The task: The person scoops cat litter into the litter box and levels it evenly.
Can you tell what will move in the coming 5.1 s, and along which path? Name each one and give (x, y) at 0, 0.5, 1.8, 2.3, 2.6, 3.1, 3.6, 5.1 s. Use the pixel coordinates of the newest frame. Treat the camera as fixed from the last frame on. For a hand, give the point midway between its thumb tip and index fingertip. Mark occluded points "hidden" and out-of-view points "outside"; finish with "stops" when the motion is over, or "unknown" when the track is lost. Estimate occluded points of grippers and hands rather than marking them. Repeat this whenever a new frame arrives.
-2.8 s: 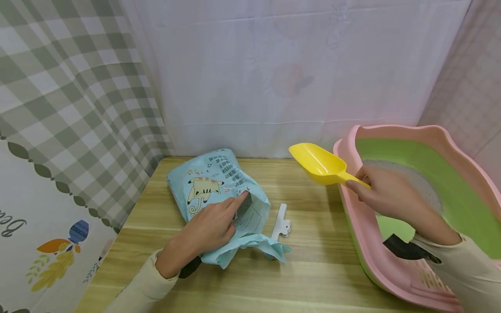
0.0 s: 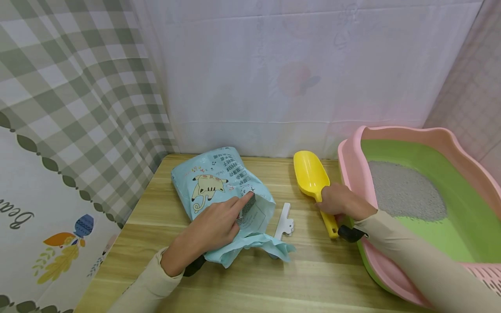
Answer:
light blue cat litter bag: (226, 200) (226, 200) (226, 200) (225, 200) (226, 200) (225, 197) (222, 189) (218, 184)
left hand: (239, 208) (239, 209) (198, 224) (203, 230) (207, 234) (211, 235) (197, 229) (198, 214)
right hand: (320, 211) (321, 211) (271, 194) (262, 196) (267, 198) (272, 197) (271, 198) (259, 193)

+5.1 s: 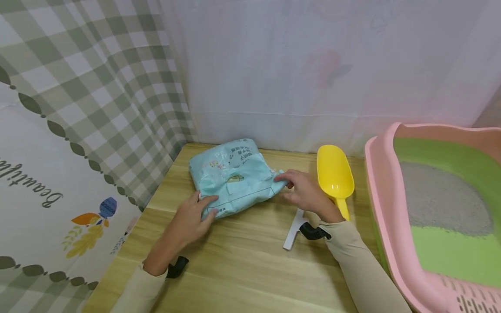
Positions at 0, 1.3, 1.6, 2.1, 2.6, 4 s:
white sealing clip: (295, 229) (295, 229) (295, 229) (295, 229) (295, 228) (281, 219)
right hand: (275, 190) (274, 184) (277, 187) (292, 197) (299, 226) (287, 218)

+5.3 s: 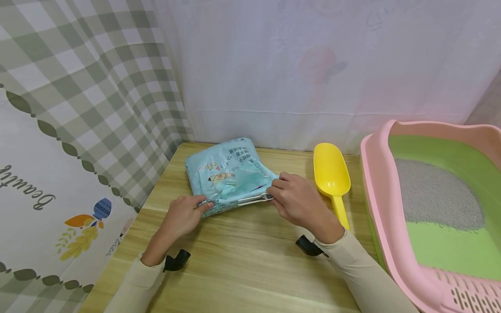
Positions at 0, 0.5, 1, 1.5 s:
white sealing clip: (255, 199) (246, 197) (243, 196) (241, 196)
right hand: (267, 199) (258, 195) (255, 194) (253, 194)

